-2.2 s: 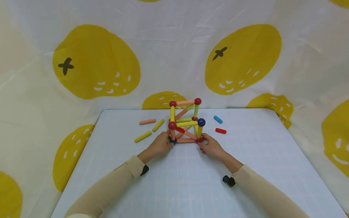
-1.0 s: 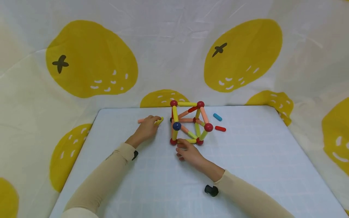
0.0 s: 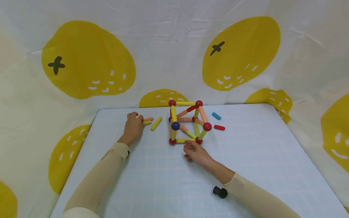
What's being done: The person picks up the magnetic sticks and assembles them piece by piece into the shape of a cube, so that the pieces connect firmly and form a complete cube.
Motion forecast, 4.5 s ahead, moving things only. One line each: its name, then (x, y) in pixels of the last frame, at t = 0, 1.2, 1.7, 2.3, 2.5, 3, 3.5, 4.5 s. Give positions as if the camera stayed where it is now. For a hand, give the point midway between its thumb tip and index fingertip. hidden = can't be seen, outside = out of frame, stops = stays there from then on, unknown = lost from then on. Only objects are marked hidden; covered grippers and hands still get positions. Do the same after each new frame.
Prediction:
long pink magnetic stick: (146, 119) (163, 149) (195, 161) (189, 162) (188, 162) (188, 143) (187, 129) (188, 126)
long yellow magnetic stick: (145, 124) (163, 154) (193, 168) (184, 174) stops
long yellow magnetic stick: (156, 124) (164, 157) (194, 172) (193, 178) stops
left hand: (142, 124) (161, 158) (191, 172) (176, 123) (179, 123) (177, 125) (176, 126) (179, 128)
right hand: (183, 147) (197, 150) (197, 159) (193, 161) (192, 161) (191, 143) (192, 129) (206, 123)

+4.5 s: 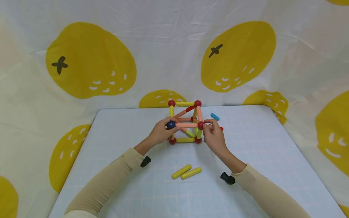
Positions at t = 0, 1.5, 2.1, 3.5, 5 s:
long yellow magnetic stick: (182, 171) (182, 171) (182, 171) (180, 171) (197, 147)
short red magnetic stick: (221, 128) (203, 141) (180, 142) stops
left hand: (179, 127) (172, 136) (175, 142) (179, 145) (179, 145)
right hand: (204, 123) (208, 140) (184, 143) (183, 170) (200, 147)

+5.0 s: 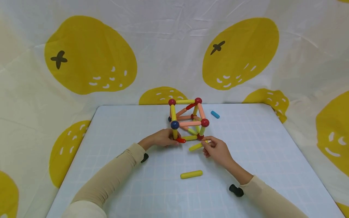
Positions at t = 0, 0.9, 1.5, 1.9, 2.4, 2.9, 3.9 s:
long yellow magnetic stick: (198, 145) (203, 154) (197, 141) (193, 142) (196, 133) (195, 130) (194, 130)
left hand: (179, 142) (179, 142) (179, 143) (180, 142) (180, 140) (180, 138) (180, 123)
right hand: (201, 144) (204, 157) (201, 144) (196, 144) (193, 137) (192, 133) (195, 173)

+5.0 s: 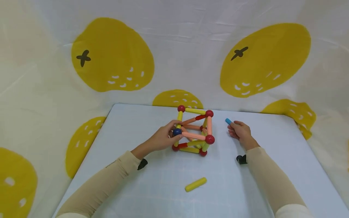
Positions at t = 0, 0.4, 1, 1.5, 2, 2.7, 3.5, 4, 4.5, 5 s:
long yellow magnetic stick: (196, 185) (196, 185) (196, 185) (196, 185) (196, 185) (195, 163) (202, 117) (201, 115) (198, 116) (198, 116)
short blue magnetic stick: (230, 122) (227, 108) (187, 125) stops
right hand: (235, 124) (229, 110) (189, 125) (199, 118) (230, 154) (201, 159) (209, 113) (203, 113) (199, 117) (199, 118)

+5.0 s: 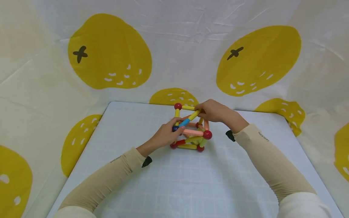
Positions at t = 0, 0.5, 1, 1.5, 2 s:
left hand: (185, 125) (185, 125) (184, 124) (185, 125) (176, 119)

